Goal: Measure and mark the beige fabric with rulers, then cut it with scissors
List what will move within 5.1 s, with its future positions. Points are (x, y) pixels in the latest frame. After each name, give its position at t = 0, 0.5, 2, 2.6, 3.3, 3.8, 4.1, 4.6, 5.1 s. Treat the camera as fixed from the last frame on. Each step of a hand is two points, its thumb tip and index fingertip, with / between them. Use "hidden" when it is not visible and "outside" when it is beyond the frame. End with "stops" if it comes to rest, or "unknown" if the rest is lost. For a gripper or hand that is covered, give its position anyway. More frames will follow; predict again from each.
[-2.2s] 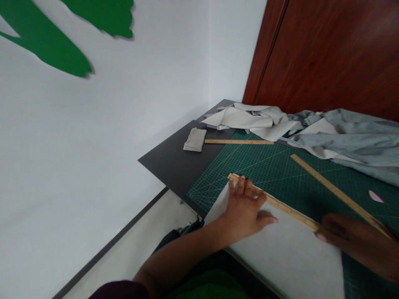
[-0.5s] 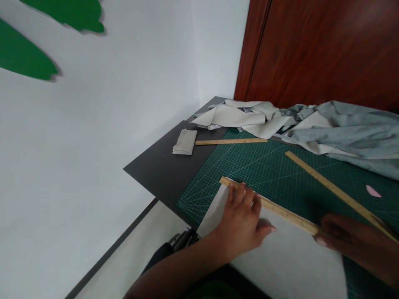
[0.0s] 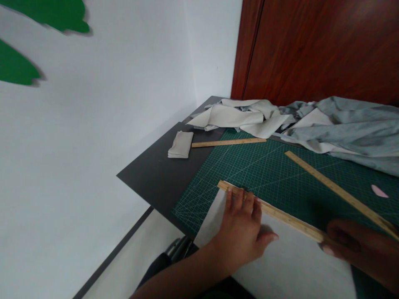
short wooden ruler: (272, 211) (273, 208) (272, 206) (273, 209) (268, 204) (267, 202) stops
long wooden ruler: (380, 222) (380, 222) (380, 222) (380, 222) (380, 222) (380, 222) (380, 222) (380, 222) outside
left hand: (279, 237)/(260, 202) (270, 227)/(261, 202) (267, 224)/(264, 207) (272, 232)/(267, 211) (268, 225)/(266, 208) (267, 221)/(264, 206) stops
right hand: (321, 240)/(333, 250) (344, 251)/(349, 248) (357, 219)/(349, 220) (315, 231)/(306, 232) (320, 231)/(314, 234) (332, 234)/(312, 225) (332, 232)/(312, 226) (329, 223)/(318, 218) outside

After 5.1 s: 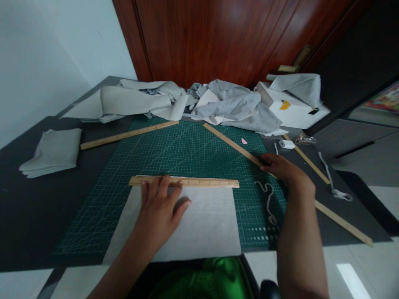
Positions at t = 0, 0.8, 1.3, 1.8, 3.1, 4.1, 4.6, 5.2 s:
short wooden ruler: (184, 182) (184, 183) (193, 189) (189, 190) (189, 185) stops
long wooden ruler: (269, 171) (267, 166) (263, 166) (256, 166) stops
left hand: (186, 200)/(182, 188) (185, 200)/(182, 189) (191, 209)/(184, 192) (192, 212)/(183, 191) (186, 203)/(182, 190) stops

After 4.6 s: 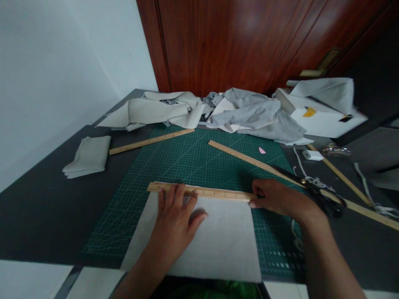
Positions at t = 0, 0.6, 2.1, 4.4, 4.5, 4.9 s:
pink tailor's chalk: (262, 150) (262, 150) (256, 153) (263, 155) (262, 152) (186, 159)
left hand: (201, 212)/(197, 198) (201, 212)/(197, 198) (211, 220)/(198, 197) stops
right hand: (253, 203)/(258, 199) (253, 203)/(258, 199) (254, 155)/(250, 161) (258, 155)/(266, 157) (257, 151)/(264, 155) (184, 163)/(191, 161)

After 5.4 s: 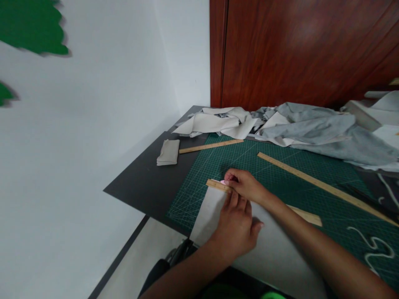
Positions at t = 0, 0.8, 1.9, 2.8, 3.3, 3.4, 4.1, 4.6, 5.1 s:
pink tailor's chalk: (225, 182) (223, 182) (226, 183) (229, 184) (236, 187) (237, 186) (253, 191) (257, 192) (257, 193)
right hand: (225, 181)/(226, 184) (226, 180)/(224, 187) (229, 180)/(228, 186) (232, 187)/(232, 190) (238, 188)/(238, 192) (239, 187)/(239, 192) (255, 189)/(255, 196) (260, 191)/(259, 198) (261, 192)/(261, 199)

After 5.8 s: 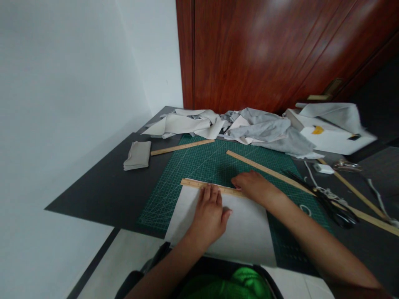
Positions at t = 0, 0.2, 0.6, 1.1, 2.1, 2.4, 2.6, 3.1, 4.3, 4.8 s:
pink tailor's chalk: (238, 189) (239, 189) (250, 188) (243, 189) (250, 189) (251, 188) (251, 187) (248, 188) (253, 192) (258, 192)
right hand: (238, 185)/(238, 190) (240, 184)/(239, 190) (252, 183)/(250, 187) (244, 190)/(243, 190) (249, 188)/(249, 191) (250, 187)/(250, 191) (251, 186)/(251, 190) (248, 187)/(248, 191) (256, 191)/(253, 196) (261, 192)/(260, 197)

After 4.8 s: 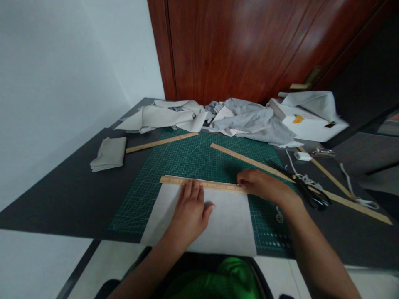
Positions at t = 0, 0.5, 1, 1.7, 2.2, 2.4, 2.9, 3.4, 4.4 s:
short wooden ruler: (206, 184) (209, 183) (214, 188) (230, 191) (234, 183) (201, 185) stops
beige fabric piece: (203, 216) (203, 216) (203, 216) (203, 216) (204, 216) (213, 214) (198, 195) (199, 177) (227, 179)
pink tailor's chalk: (240, 185) (242, 167) (258, 155) (259, 158) (259, 158) (259, 158) (259, 158) hidden hidden
left hand: (211, 204)/(203, 187) (212, 205)/(203, 187) (211, 203)/(204, 184) (211, 199)/(201, 178) (212, 194)/(213, 185) (212, 182)/(210, 180) (184, 149)/(182, 154) (176, 152)/(172, 149) (190, 214)/(196, 203)
right hand: (243, 185)/(242, 190) (242, 167)/(239, 168) (258, 153)/(257, 156) (234, 180)/(239, 183) (243, 190)/(244, 191) (242, 167)/(241, 170) (222, 189)/(228, 170) (239, 170)/(238, 163) (268, 163)/(264, 161)

